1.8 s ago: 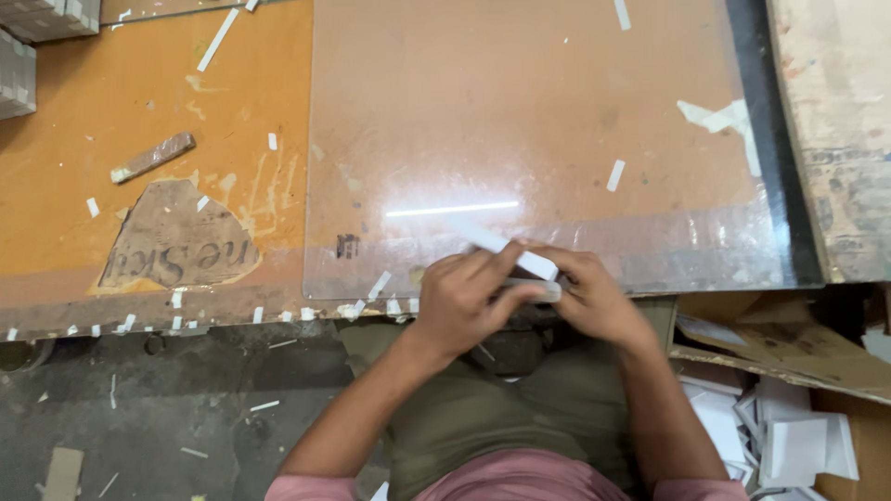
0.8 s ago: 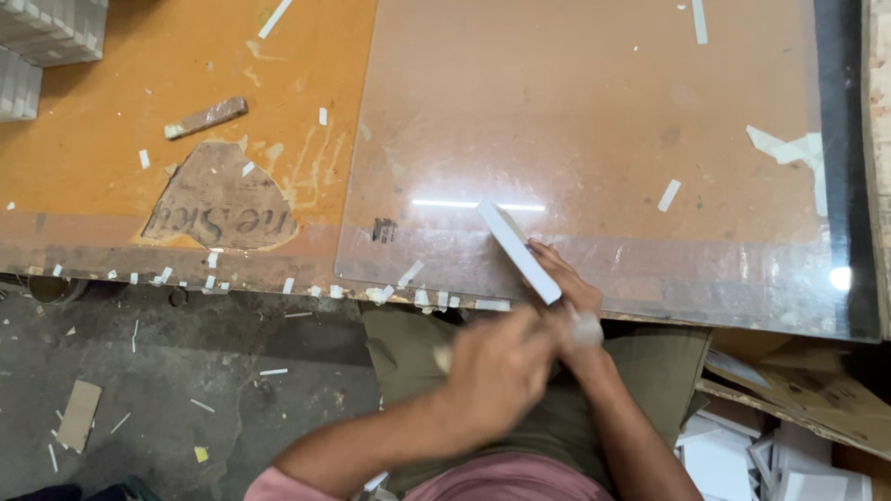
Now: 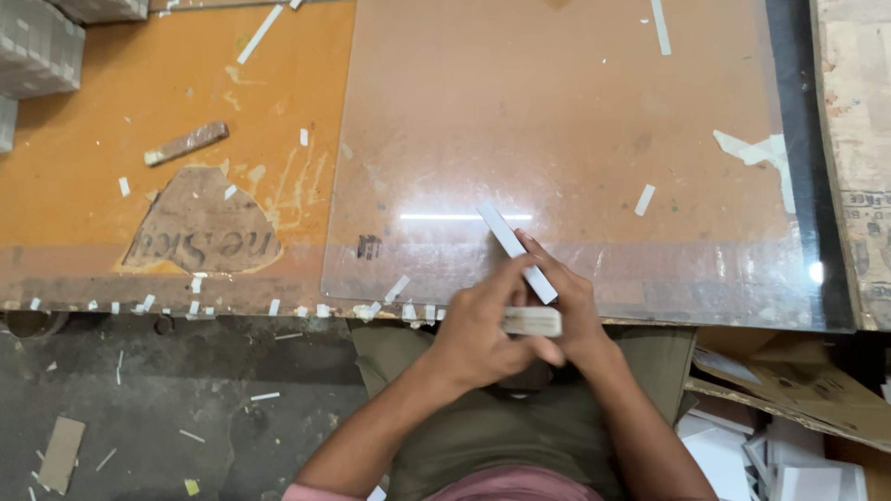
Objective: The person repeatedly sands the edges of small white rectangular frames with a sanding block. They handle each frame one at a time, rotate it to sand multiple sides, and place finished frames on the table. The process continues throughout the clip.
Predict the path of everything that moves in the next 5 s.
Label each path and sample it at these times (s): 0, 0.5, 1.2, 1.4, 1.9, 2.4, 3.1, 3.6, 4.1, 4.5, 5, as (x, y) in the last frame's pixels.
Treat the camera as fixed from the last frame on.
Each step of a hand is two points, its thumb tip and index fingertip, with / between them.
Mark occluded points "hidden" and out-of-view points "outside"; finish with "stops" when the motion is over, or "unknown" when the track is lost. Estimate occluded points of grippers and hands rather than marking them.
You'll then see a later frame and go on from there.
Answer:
pale sanding block: (529, 321) (497, 226) (537, 284) (464, 222) (455, 205) (521, 146) (522, 186) (523, 230) (459, 238) (490, 213) (485, 127)
small white rectangular frame: (517, 252) (523, 246) (529, 230) (517, 233) (525, 217) (557, 174) (550, 172) (550, 176) (545, 161) (564, 157) (592, 173)
left hand: (547, 324)/(527, 255) (489, 243)/(503, 213) (504, 302)/(520, 279) (453, 234)/(454, 217) (449, 217)/(447, 206) (531, 159)/(551, 145) (522, 195)/(526, 200) (549, 229)/(548, 230) (476, 235)/(480, 219) (490, 223)/(495, 205) (493, 138)/(485, 129)
right hand: (513, 303)/(527, 235) (528, 276)/(533, 231) (509, 286)/(515, 242) (498, 298)/(504, 255) (540, 260)/(546, 222) (559, 240)/(617, 164) (558, 236)/(614, 123) (561, 238)/(597, 133) (560, 195)/(572, 155) (567, 184)/(580, 168) (584, 196)/(613, 174)

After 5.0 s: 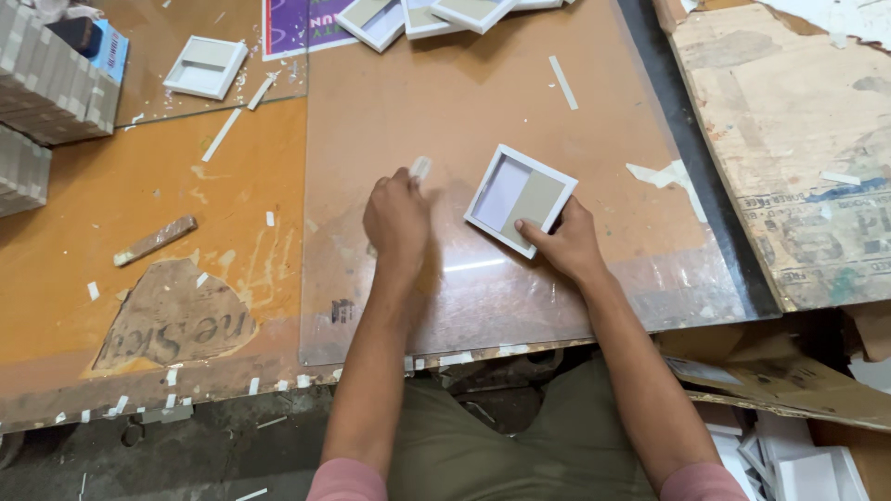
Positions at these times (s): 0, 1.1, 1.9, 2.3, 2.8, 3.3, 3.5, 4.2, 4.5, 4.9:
pale sanding block: (415, 175) (486, 165) (486, 168) (478, 129) (457, 107) (401, 108) (437, 129) (498, 228) (449, 227) (580, 338)
small white rectangular frame: (521, 200) (515, 174) hidden hidden hidden hidden hidden (734, 472) stops
small white rectangular frame: (475, 7) (475, 7) (475, 7) (475, 7) outside (540, 69) (524, 180) (535, 241) (541, 255) (540, 295)
small white rectangular frame: hidden hidden hidden outside outside (466, 170) stops
left hand: (424, 185)/(416, 177) (490, 193)/(491, 169) (490, 180)/(483, 169) (474, 142)/(464, 135) (452, 125)/(441, 116) (416, 100)/(398, 104) (439, 136)/(442, 136) (496, 238)/(492, 201) (458, 228)/(456, 211) (596, 356)/(566, 299)
right hand: (518, 223)/(540, 199) (522, 221)/(557, 181) (771, 354)/(851, 336) (577, 173)/(599, 138) (512, 4)/(510, 10) (590, 137)/(608, 107) (561, 238)/(570, 210) (531, 261)/(539, 239) (545, 281)/(553, 260) (545, 363)/(547, 309)

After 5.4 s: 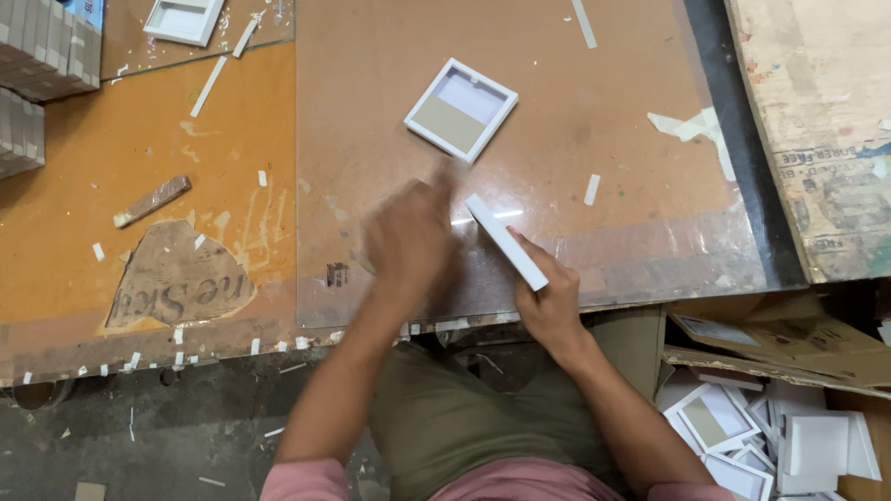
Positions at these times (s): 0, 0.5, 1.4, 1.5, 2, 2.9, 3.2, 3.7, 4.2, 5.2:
pale sanding block: (440, 184) (486, 235) (516, 277) (492, 273) (525, 290) (453, 286) (455, 279) (450, 239) (415, 171) (457, 271)
small white rectangular frame: (505, 242) (496, 249) (515, 286) (496, 291) (485, 252) (503, 253) (524, 280) (482, 252) (481, 242) (504, 247)
left hand: (466, 214)/(458, 175) (488, 263)/(487, 226) (503, 300)/(512, 233) (489, 307)/(485, 222) (509, 290)/(495, 264) (455, 305)/(464, 282) (474, 283)/(465, 240) (461, 260)/(452, 228) (414, 186)/(415, 166) (466, 285)/(487, 265)
right hand: (525, 270)/(512, 236) (516, 275)/(508, 239) (523, 306)/(507, 279) (513, 312)/(495, 281) (501, 284)/(504, 243) (526, 270)/(517, 238) (522, 298)/(526, 269) (509, 278)/(492, 236) (515, 269)/(495, 229) (504, 307)/(553, 200)

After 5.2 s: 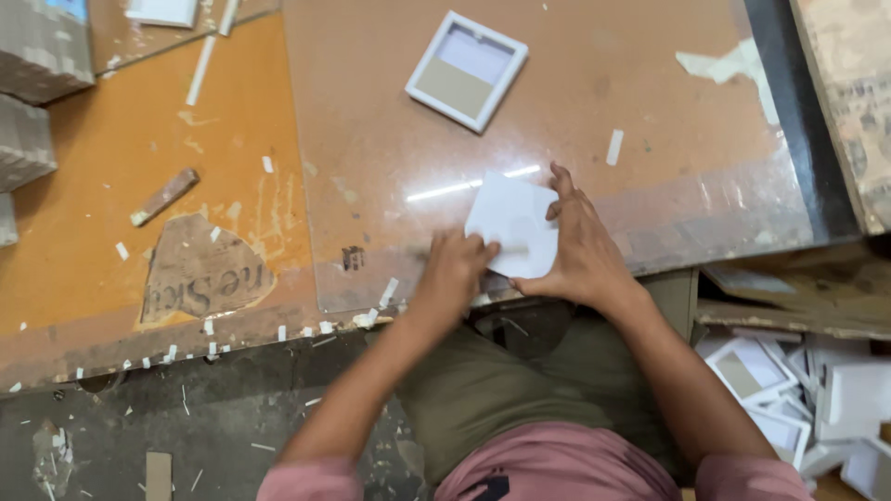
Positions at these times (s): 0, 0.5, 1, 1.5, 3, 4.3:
pale sanding block: (466, 253) (462, 248) (488, 311) (388, 203) (455, 261) (437, 215)
small white rectangular frame: (512, 227) (517, 241) (512, 253) (785, 454) hidden (744, 449)
small white rectangular frame: (466, 71) (466, 71) (466, 71) (466, 71) (483, 212) (453, 266)
left hand: (476, 267)/(497, 244) (515, 219)/(524, 194) (466, 317)/(490, 295) (397, 201)/(394, 194) (449, 284)/(454, 257) (430, 218)/(431, 185)
right hand: (518, 288)/(564, 170) (523, 291)/(583, 187) (531, 307)/(553, 220) (775, 427)/(838, 382) (523, 186)/(491, 177) (466, 289)/(486, 276)

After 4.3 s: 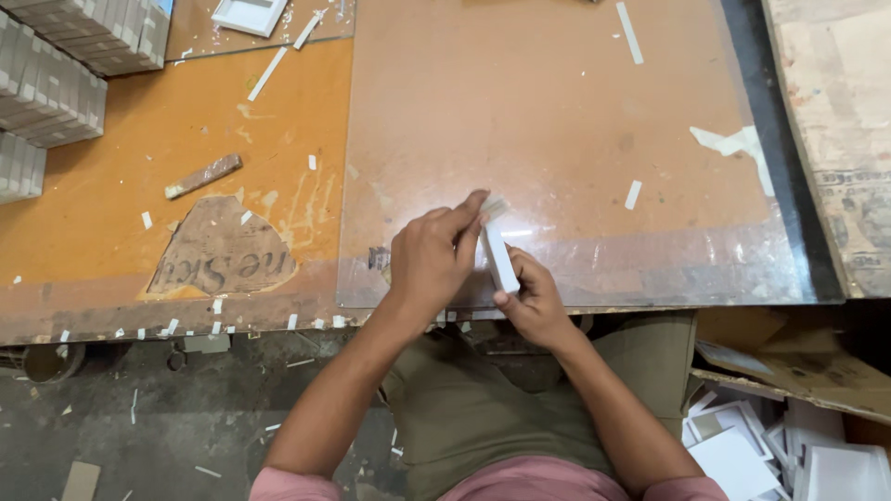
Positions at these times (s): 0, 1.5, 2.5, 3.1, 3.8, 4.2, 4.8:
pale sanding block: (486, 214) (448, 203) (472, 197) (428, 222) (465, 211) (435, 306) (477, 211)
small white rectangular frame: (498, 255) (482, 254) (489, 236) (505, 229) (503, 213) (499, 220) (527, 231)
left hand: (480, 215)/(486, 187) (454, 203)/(450, 181) (465, 213)/(469, 190) (430, 225)/(434, 215) (462, 215)/(474, 203) (437, 315)/(441, 298) (512, 201)/(520, 192)
right hand: (491, 292)/(509, 286) (478, 316)/(488, 303) (484, 296)/(488, 285) (486, 280)/(508, 267) (485, 274)/(510, 264) (487, 286)/(503, 271) (530, 287)/(564, 197)

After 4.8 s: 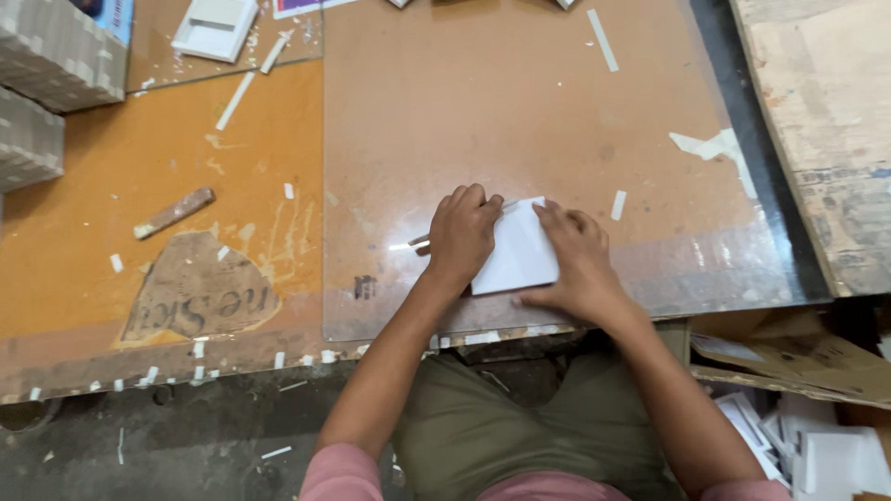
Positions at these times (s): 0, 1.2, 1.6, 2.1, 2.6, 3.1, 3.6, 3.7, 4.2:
pale sanding block: (459, 227) (449, 301) (446, 272) (466, 276) (399, 294) (399, 296) (405, 273) (403, 272) (412, 288)
small white rectangular frame: (512, 246) (464, 248) (459, 246) (467, 241) (739, 340) hidden hidden hidden hidden
small white rectangular frame: hidden hidden hidden outside outside outside outside outside (727, 48)
left hand: (493, 214)/(500, 204) (450, 297)/(456, 298) (498, 223)/(498, 218) (471, 283)/(473, 268) (398, 266)/(392, 251) (403, 272)/(396, 258) (406, 267)/(396, 254) (406, 266)/(395, 253) (408, 263)/(405, 256)
right hand: (519, 297)/(544, 205) (481, 294)/(495, 200) (481, 286)/(511, 174) (490, 302)/(483, 221) (700, 366)/(779, 313) (589, 151)/(648, 54) (572, 99)/(587, 5) (576, 100)/(593, 10) (656, 155)/(689, 118)

